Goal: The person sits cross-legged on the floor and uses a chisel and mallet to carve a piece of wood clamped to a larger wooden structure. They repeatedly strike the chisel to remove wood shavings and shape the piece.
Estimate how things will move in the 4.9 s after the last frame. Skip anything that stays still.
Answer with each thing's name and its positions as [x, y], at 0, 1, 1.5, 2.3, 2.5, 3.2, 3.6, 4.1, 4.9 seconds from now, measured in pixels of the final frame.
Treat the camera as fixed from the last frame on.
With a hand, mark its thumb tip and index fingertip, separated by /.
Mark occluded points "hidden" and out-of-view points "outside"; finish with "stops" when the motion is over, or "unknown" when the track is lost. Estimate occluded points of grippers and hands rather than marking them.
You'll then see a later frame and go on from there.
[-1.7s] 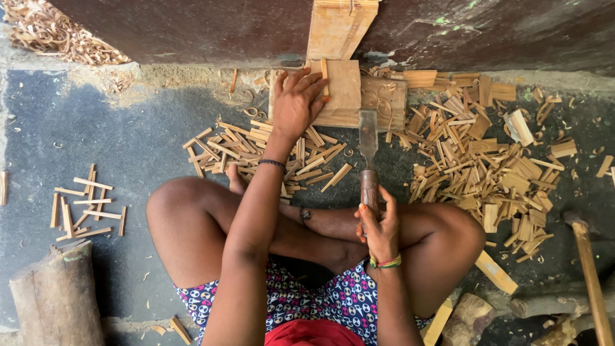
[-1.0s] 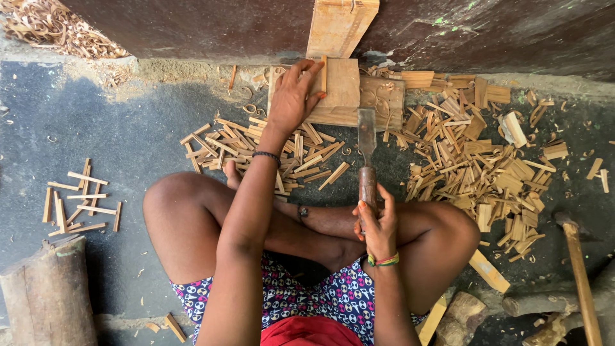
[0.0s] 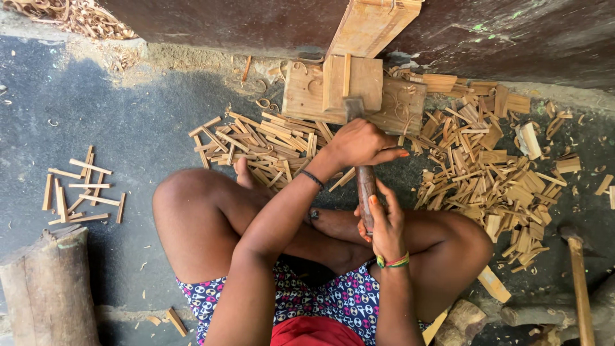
wide chisel with wooden handle: [364, 167] [353, 161] [351, 154] [344, 119] [343, 119] [392, 155] [390, 171] [381, 171] [365, 170]
left hand: [403, 157]/[383, 151] [394, 148]/[376, 146] [390, 143]/[374, 141] [388, 105]/[374, 100] [388, 101]/[375, 96] [343, 104]/[338, 78] [343, 98]/[342, 77] [376, 116]/[365, 74] [399, 157]/[386, 153]
right hand: [373, 196]/[370, 179] [356, 192]/[359, 179] [350, 184]/[355, 173] [343, 144]/[346, 136] [343, 146]/[345, 137] [381, 187]/[391, 177] [380, 203]/[389, 193] [378, 203]/[382, 191] [372, 198]/[370, 187]

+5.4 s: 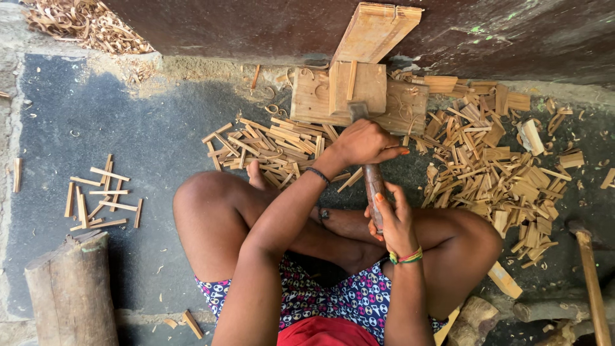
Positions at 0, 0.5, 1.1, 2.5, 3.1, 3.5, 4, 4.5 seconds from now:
wide chisel with wooden handle: [370, 167] [371, 166] [370, 165] [358, 127] [395, 140] [386, 161] [385, 167] [375, 166]
left hand: [403, 154]/[389, 151] [404, 153]/[385, 151] [402, 145]/[391, 145] [394, 111]/[382, 110] [349, 106]/[343, 85] [351, 108]/[349, 85] [345, 104]/[335, 83] [395, 143]/[386, 113]
right hand: [378, 195]/[375, 185] [379, 194]/[376, 184] [377, 193]/[376, 187] [359, 157]/[359, 152] [393, 171]/[392, 165] [379, 190]/[387, 181] [376, 197]/[393, 178] [377, 198]/[385, 176]

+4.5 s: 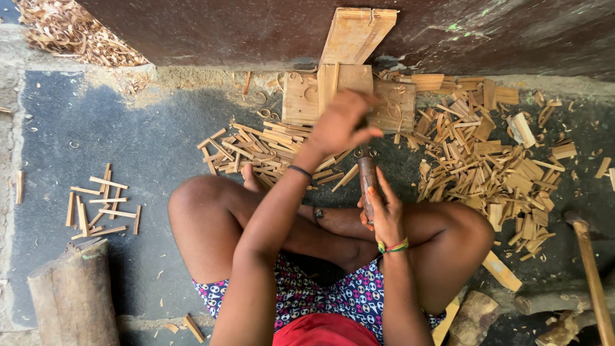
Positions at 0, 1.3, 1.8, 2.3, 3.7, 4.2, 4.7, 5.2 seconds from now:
wide chisel with wooden handle: [365, 160] [352, 154] [347, 149] [348, 125] [378, 158] [380, 158] [356, 161] [352, 145]
left hand: [382, 134]/[372, 106] [386, 137]/[367, 137] [383, 135]/[367, 134] [381, 115]/[368, 119] [334, 102]/[324, 79] [341, 106]/[324, 72] [388, 152]/[382, 129] [385, 123]/[372, 128]
right hand: [369, 190]/[376, 168] [353, 184]/[361, 164] [344, 178]/[356, 159] [346, 149]/[355, 135] [376, 184]/[384, 173] [378, 187]/[386, 173] [361, 190]/[363, 175] [358, 174]/[359, 162]

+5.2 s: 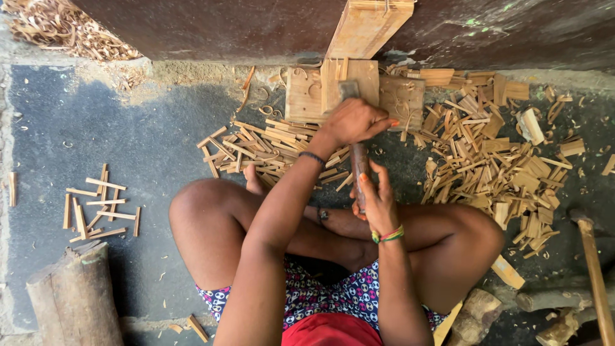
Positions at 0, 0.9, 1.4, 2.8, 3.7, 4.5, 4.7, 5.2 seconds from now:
wide chisel with wooden handle: [357, 146] [347, 126] [385, 150] [384, 164] [364, 167] stops
left hand: [392, 124]/[378, 128] [391, 98]/[378, 98] [345, 113]/[336, 90] [350, 106]/[335, 67] [393, 152]/[380, 151] [393, 151]/[377, 150] [393, 149]/[376, 148] [392, 144]/[377, 144]
right hand: [363, 176]/[364, 163] [350, 150]/[350, 140] [377, 179]/[386, 171] [381, 198]/[395, 174] [377, 196]/[376, 174] [375, 196]/[378, 174] [376, 195]/[378, 173] [370, 193]/[373, 171]

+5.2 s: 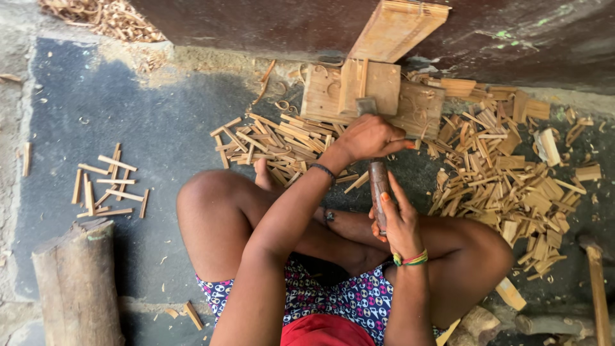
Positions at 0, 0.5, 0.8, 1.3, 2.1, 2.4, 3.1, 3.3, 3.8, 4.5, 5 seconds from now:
wide chisel with wooden handle: [377, 164] [373, 156] [370, 143] [369, 124] [440, 161] [405, 180] [402, 182] [399, 181] [378, 179] [375, 176] [372, 175]
left hand: [410, 148]/[394, 146] [407, 141]/[386, 137] [407, 128]/[386, 126] [405, 111]/[399, 104] [357, 117]/[346, 96] [360, 111]/[356, 82] [356, 106]/[343, 81] [355, 104]/[347, 75] [414, 171]/[399, 159] [409, 166]/[387, 160] [407, 159]/[388, 157]
right hand: [383, 195]/[387, 173] [374, 185]/[383, 163] [371, 173]/[382, 151] [366, 152]/[376, 132] [438, 198]/[441, 174] [402, 213]/[412, 192] [400, 214]/[410, 193] [397, 213]/[407, 192] [385, 212]/[387, 189] [384, 206]/[384, 185] [373, 209]/[379, 186]

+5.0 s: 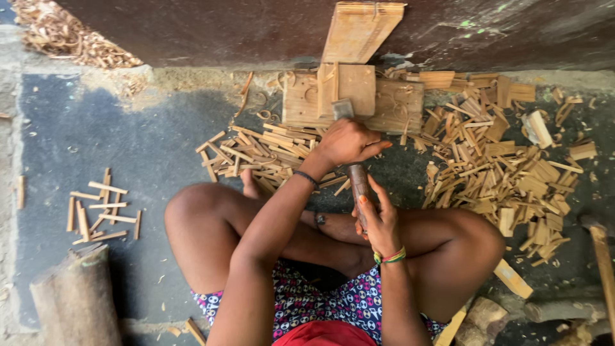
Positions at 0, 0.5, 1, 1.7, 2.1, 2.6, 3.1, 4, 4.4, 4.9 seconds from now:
wide chisel with wooden handle: [357, 166] [358, 167] [358, 168] [357, 165] [354, 164] [346, 133] [340, 122] [385, 161] [382, 165] [366, 167]
left hand: [387, 147]/[370, 147] [389, 151]/[368, 149] [390, 154]/[371, 151] [388, 148]/[368, 148] [387, 145]/[371, 145] [381, 113]/[359, 118] [379, 99]/[367, 101] [335, 103]/[327, 83] [353, 110]/[333, 69] [393, 153]/[378, 151]
right hand: [361, 199]/[365, 176] [363, 199]/[368, 177] [361, 202]/[369, 179] [364, 196]/[367, 176] [359, 193]/[362, 176] [350, 162]/[354, 146] [345, 149]/[348, 134] [386, 189]/[391, 173] [386, 196]/[389, 179] [375, 199]/[376, 181]

